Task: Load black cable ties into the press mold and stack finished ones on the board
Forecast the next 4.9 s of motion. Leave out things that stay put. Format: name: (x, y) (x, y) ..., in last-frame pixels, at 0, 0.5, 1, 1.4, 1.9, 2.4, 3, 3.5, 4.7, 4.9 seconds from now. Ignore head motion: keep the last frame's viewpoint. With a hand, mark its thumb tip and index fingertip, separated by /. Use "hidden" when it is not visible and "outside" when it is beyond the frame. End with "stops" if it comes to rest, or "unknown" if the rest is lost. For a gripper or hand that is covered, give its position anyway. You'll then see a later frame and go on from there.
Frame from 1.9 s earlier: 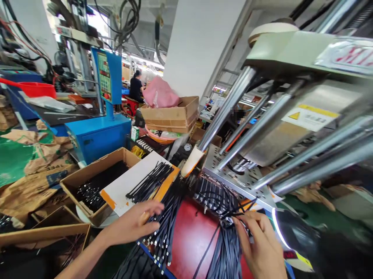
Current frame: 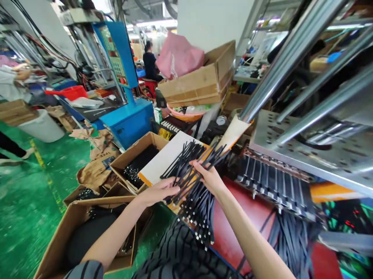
bundle of black cable ties: (195, 172) (183, 164) stops
black cable tie: hidden hidden (212, 211) (218, 220) (230, 239) (231, 241) (253, 236) (256, 234) (241, 164) (241, 163)
black cable tie: hidden (261, 231) (261, 231) (261, 231) (245, 241) (242, 239) (274, 235) (275, 230) (251, 165) (251, 165)
left hand: (183, 186)/(187, 182) (177, 201)/(182, 198) (209, 236)/(209, 238) (221, 228)/(218, 230) (233, 250)/(224, 262) (238, 253)/(228, 268) (253, 250)/(252, 245) (277, 226)/(271, 235) (244, 181)/(252, 178) (249, 183)/(251, 179)
right hand: (192, 159)/(189, 163) (212, 223)/(214, 231) (217, 223)/(216, 230) (220, 240)/(220, 242) (242, 267)/(243, 275) (233, 268)/outside (253, 235)/(247, 248) (256, 237)/(253, 248) (256, 163)/(254, 167) (257, 164)/(253, 164)

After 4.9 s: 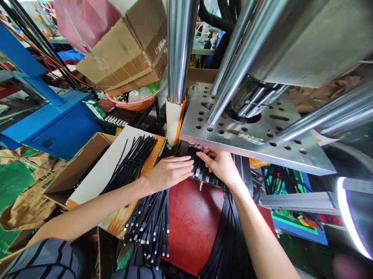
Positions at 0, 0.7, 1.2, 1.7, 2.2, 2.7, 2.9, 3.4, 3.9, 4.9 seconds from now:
black cable tie: (184, 153) (187, 156) (185, 155) (190, 159) stops
black cable tie: (192, 153) (195, 160) (193, 158) (198, 159) stops
black cable tie: hidden hidden hidden hidden hidden (170, 205) (187, 238) (200, 248) (199, 247) (197, 215)
black cable tie: hidden hidden hidden hidden hidden (228, 229) (197, 239) (204, 244) (202, 249) (202, 216)
left hand: (191, 175)/(195, 169) (190, 185)/(198, 171) (190, 187)/(195, 167) (198, 151)/(196, 146) (168, 191)/(161, 192) (173, 206)/(171, 213) (193, 242)/(187, 253) outside (214, 228)/(211, 238) (209, 171)/(208, 172)
right hand: (196, 152)/(197, 149) (206, 175)/(196, 165) (201, 176)/(196, 166) (206, 144)/(201, 138) (227, 232)/(241, 229) (234, 246)/(236, 251) (202, 259)/(201, 274) (197, 239)/(190, 244) (195, 253)/(187, 258) (189, 253)/(189, 267)

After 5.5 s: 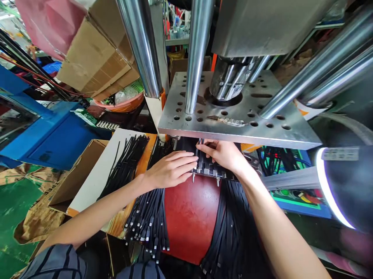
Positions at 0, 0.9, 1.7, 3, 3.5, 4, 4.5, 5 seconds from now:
black cable tie: hidden hidden hidden (197, 230) (207, 237) (199, 240) (201, 247) (197, 235)
black cable tie: hidden hidden hidden (204, 229) (211, 234) (209, 241) (207, 247) (207, 241)
left hand: (190, 173)/(197, 167) (200, 184)/(202, 165) unknown
right hand: (194, 145)/(200, 151) (201, 145)/(204, 146) (214, 143)/(205, 132) (202, 271)/outside (202, 234)/(204, 251) (203, 243)/(197, 246) (200, 240)/(191, 245) (204, 226)/(202, 240)

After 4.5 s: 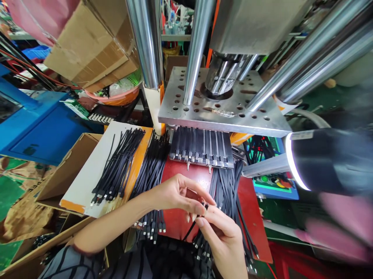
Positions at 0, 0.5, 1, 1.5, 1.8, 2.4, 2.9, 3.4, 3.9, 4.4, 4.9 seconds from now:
black cable tie: (197, 216) (193, 209) (205, 185) (200, 146) (204, 148) (207, 147) (203, 144) stops
black cable tie: (202, 217) (201, 213) (211, 185) (207, 147) (211, 148) (213, 148) (211, 145) stops
black cable tie: hidden hidden hidden hidden hidden hidden hidden (152, 186) (183, 209) (204, 216) (202, 220)
black cable tie: hidden hidden hidden hidden hidden hidden hidden (220, 199) (189, 209) (208, 216) (206, 218)
left hand: (210, 215)/(209, 209) (221, 205)/(203, 195) (206, 138)/(199, 142) (201, 163)/(208, 159) (210, 174)/(211, 157) (211, 143)/(207, 135) (179, 177)/(174, 180) (155, 182)/(148, 191) (188, 230)/(183, 242) (192, 244)/(189, 242) (219, 217)/(213, 220)
right hand: (196, 214)/(187, 219) (199, 203)/(197, 215) (203, 192)/(214, 207) (207, 136)/(213, 146) (208, 136)/(210, 141) (216, 133)/(209, 128) (230, 184)/(232, 180) (220, 212)/(221, 219) (180, 255)/(183, 266) (199, 216)/(193, 219) (200, 224)/(196, 233)

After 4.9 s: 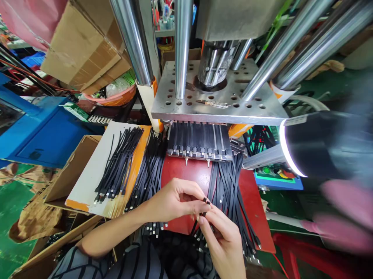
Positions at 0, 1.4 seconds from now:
black cable tie: (200, 213) (221, 148)
black cable tie: (205, 211) (226, 146)
left hand: (216, 208)/(210, 212) (219, 165)/(219, 153)
right hand: (199, 217)/(196, 226) (220, 133)/(219, 136)

